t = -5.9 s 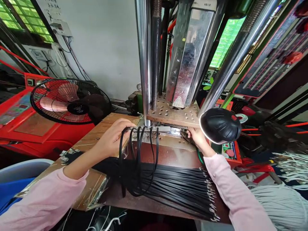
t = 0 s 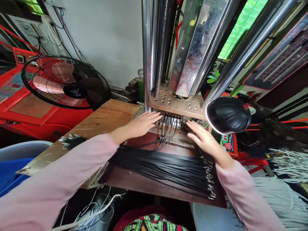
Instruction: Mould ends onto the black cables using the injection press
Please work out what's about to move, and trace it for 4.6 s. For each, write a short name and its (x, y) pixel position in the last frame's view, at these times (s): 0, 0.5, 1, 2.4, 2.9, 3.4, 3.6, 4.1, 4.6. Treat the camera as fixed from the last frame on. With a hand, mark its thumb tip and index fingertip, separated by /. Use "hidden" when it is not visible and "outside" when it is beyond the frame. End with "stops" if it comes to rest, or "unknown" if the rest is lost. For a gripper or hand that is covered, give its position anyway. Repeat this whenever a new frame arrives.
bundle of black cables: (147, 164) (147, 164) (147, 164) (147, 164) (147, 164) (147, 164) (147, 164) (162, 171) (162, 172)
left hand: (153, 127)/(160, 118) (121, 185)/(125, 164) (109, 185)/(122, 165) (138, 153)/(145, 143) (177, 157)/(179, 157) (175, 160)/(176, 161) (177, 160)/(175, 161) (177, 158)/(175, 158) (183, 151)/(179, 153)
right hand: (190, 136)/(186, 124) (204, 198)/(203, 181) (213, 203)/(207, 181) (198, 150)/(198, 145) (200, 148)/(198, 148) (192, 162)/(189, 157) (194, 156)/(190, 151) (192, 156)/(188, 150) (194, 151)/(192, 151)

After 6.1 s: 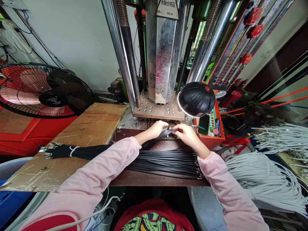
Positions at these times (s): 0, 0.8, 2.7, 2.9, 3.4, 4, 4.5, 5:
right hand: (173, 132)/(172, 132) (177, 132)/(172, 132) (189, 142)/(180, 140) (189, 139)/(180, 136) (180, 135)/(176, 133) (179, 134)/(175, 134) (176, 136)/(173, 135) (188, 160)/(188, 161)

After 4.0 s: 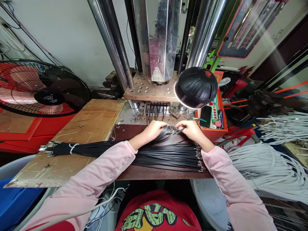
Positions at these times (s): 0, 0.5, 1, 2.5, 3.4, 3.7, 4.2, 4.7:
left hand: (167, 129)/(170, 130) (164, 127)/(165, 130) (164, 129)/(165, 130) (162, 127)/(163, 128) (161, 129)/(161, 131) stops
right hand: (179, 128)/(175, 128) (176, 129)/(173, 129) (189, 153)/(189, 154) (188, 135)/(183, 133) (181, 129)/(179, 128) stops

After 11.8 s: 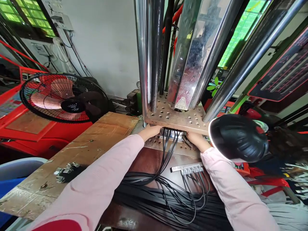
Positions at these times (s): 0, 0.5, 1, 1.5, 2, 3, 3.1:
left hand: (163, 126)/(166, 124) (156, 129)/(163, 127) (158, 135)/(171, 128) (129, 157)/(141, 140) (101, 214)/(115, 185) (95, 218)/(113, 188) (98, 217)/(112, 186)

